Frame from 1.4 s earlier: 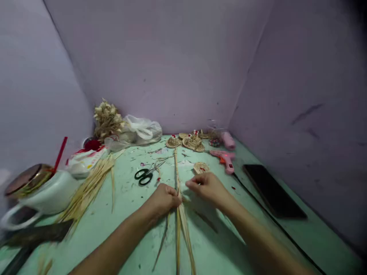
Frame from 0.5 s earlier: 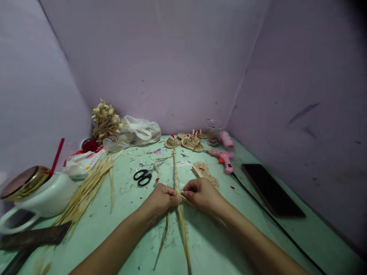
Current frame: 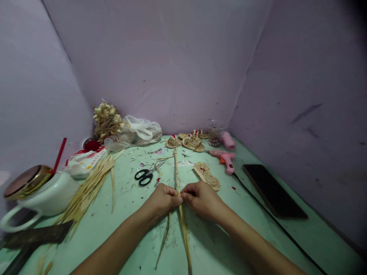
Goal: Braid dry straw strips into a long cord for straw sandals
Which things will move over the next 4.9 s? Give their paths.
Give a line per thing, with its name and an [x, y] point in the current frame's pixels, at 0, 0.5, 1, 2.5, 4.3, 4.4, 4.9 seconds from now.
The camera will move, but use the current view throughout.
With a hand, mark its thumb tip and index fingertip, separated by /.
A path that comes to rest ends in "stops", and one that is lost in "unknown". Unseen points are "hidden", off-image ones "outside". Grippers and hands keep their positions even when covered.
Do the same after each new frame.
left hand: [184, 200]/[177, 204] [182, 201]/[176, 205] [182, 205]/[177, 209] [182, 197]/[174, 203] [194, 220]/[195, 218] [190, 213]/[186, 222] [184, 202]/[182, 200]

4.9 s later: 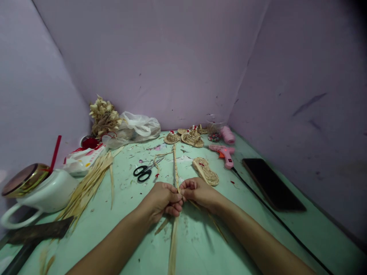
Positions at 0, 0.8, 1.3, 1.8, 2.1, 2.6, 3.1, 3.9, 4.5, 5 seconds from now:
left hand: [182, 197]/[180, 195] [184, 194]/[181, 199] [179, 198]/[179, 201] [182, 197]/[177, 198] [182, 196]/[178, 198] [177, 209]/[179, 218] [182, 209]/[179, 217] [180, 201]/[179, 203] stops
right hand: [181, 195]/[180, 195] [184, 197]/[182, 193] [185, 201]/[185, 203] [187, 184]/[189, 190] [181, 197]/[182, 200] [183, 199]/[182, 200] [180, 200]/[181, 197] [187, 194]/[188, 198] [186, 161]/[187, 161] [189, 164]/[186, 164]

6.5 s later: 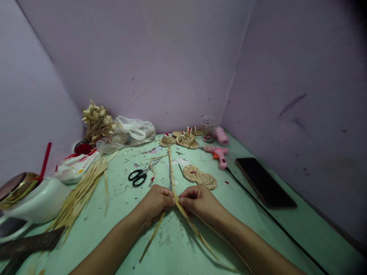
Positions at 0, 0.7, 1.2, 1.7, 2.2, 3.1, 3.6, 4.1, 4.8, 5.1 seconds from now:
left hand: [178, 201]/[171, 205] [176, 203]/[172, 208] [178, 200]/[176, 205] [178, 206]/[173, 208] [175, 205]/[172, 206] [189, 233]/[188, 233] [179, 212]/[176, 219] [179, 210]/[176, 220] [181, 205]/[180, 210] [181, 206]/[180, 214]
right hand: [180, 202]/[179, 204] [180, 201]/[182, 202] [174, 197]/[179, 197] [173, 199]/[183, 201] [176, 200]/[181, 201] [176, 203]/[180, 203] [178, 203]/[180, 202] [178, 203]/[181, 202] [182, 205]/[183, 207] [184, 211]/[186, 216]

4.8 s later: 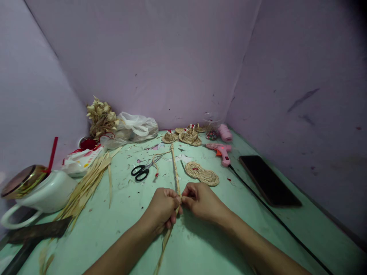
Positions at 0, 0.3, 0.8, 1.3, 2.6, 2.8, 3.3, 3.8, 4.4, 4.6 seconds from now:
left hand: [182, 200]/[181, 205] [182, 201]/[181, 208] [180, 203]/[179, 205] [185, 201]/[181, 204] [180, 200]/[181, 198] [184, 204]/[182, 211] [179, 207]/[178, 212] [178, 209]/[176, 212] [177, 208]/[175, 216] [175, 211]/[174, 222]
right hand: [183, 200]/[184, 202] [185, 205]/[187, 211] [183, 209]/[186, 215] [181, 203]/[183, 204] [180, 205]/[182, 198] [182, 207]/[183, 199] [186, 204]/[188, 208] [181, 211]/[186, 218] [180, 205]/[182, 210] [180, 206]/[181, 210]

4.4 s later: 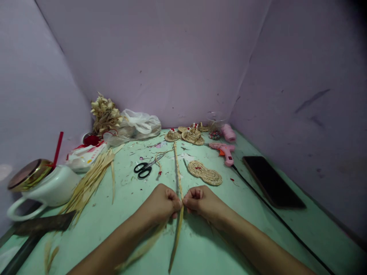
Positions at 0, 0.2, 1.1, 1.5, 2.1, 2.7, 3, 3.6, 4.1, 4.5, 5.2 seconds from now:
left hand: [180, 206]/[179, 214] [178, 209]/[178, 219] [183, 200]/[185, 200] [180, 208]/[178, 211] [178, 211]/[179, 214] [180, 209]/[179, 213] [178, 214]/[177, 225] [179, 199]/[178, 211] [179, 213]/[179, 215] [177, 214]/[179, 219] [183, 215]/[181, 220]
right hand: [183, 203]/[185, 208] [183, 204]/[184, 208] [181, 205]/[183, 202] [185, 207]/[184, 208] [187, 225]/[184, 230] [179, 207]/[184, 211] [182, 208]/[184, 210] [180, 211]/[183, 205] [185, 212]/[183, 214] [182, 228]/[180, 236] [179, 212]/[183, 217]

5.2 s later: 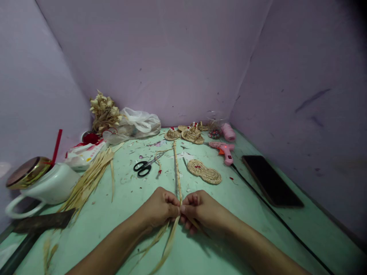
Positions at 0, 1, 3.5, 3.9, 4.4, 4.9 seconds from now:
loose dry straw strip: hidden hidden hidden [174, 196] [194, 216] [189, 213]
left hand: [182, 213]/[181, 217] [178, 204]/[178, 210] unknown
right hand: [178, 210]/[182, 215] [181, 215]/[181, 206] [197, 196]/[193, 196] [177, 195]/[173, 195] [192, 207]/[192, 209] [187, 216]/[187, 222]

